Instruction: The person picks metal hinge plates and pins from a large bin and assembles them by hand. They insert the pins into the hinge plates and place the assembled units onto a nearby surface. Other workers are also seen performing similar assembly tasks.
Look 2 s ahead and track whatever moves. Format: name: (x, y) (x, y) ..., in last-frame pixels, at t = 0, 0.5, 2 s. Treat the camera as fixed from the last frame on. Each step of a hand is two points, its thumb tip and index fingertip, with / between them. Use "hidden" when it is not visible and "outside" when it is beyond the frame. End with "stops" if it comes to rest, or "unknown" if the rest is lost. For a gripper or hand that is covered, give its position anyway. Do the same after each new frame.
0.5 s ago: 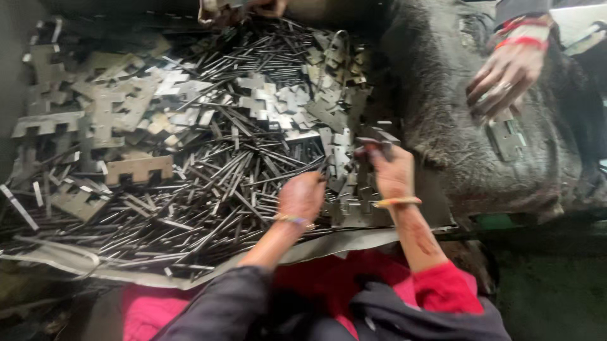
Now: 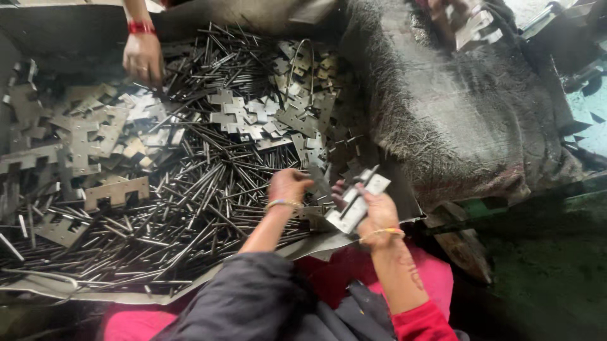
silver hinge plate: (359, 202) (270, 229) (451, 119)
dark grey hinge plate: (319, 182) (263, 232) (459, 126)
brownish notched hinge plate: (117, 192) (117, 192) (254, 210)
left hand: (312, 184)/(304, 179) (266, 204)/(261, 194) (245, 216)/(246, 207)
right hand: (358, 185)/(352, 180) (290, 190)/(266, 197) (258, 195)/(255, 194)

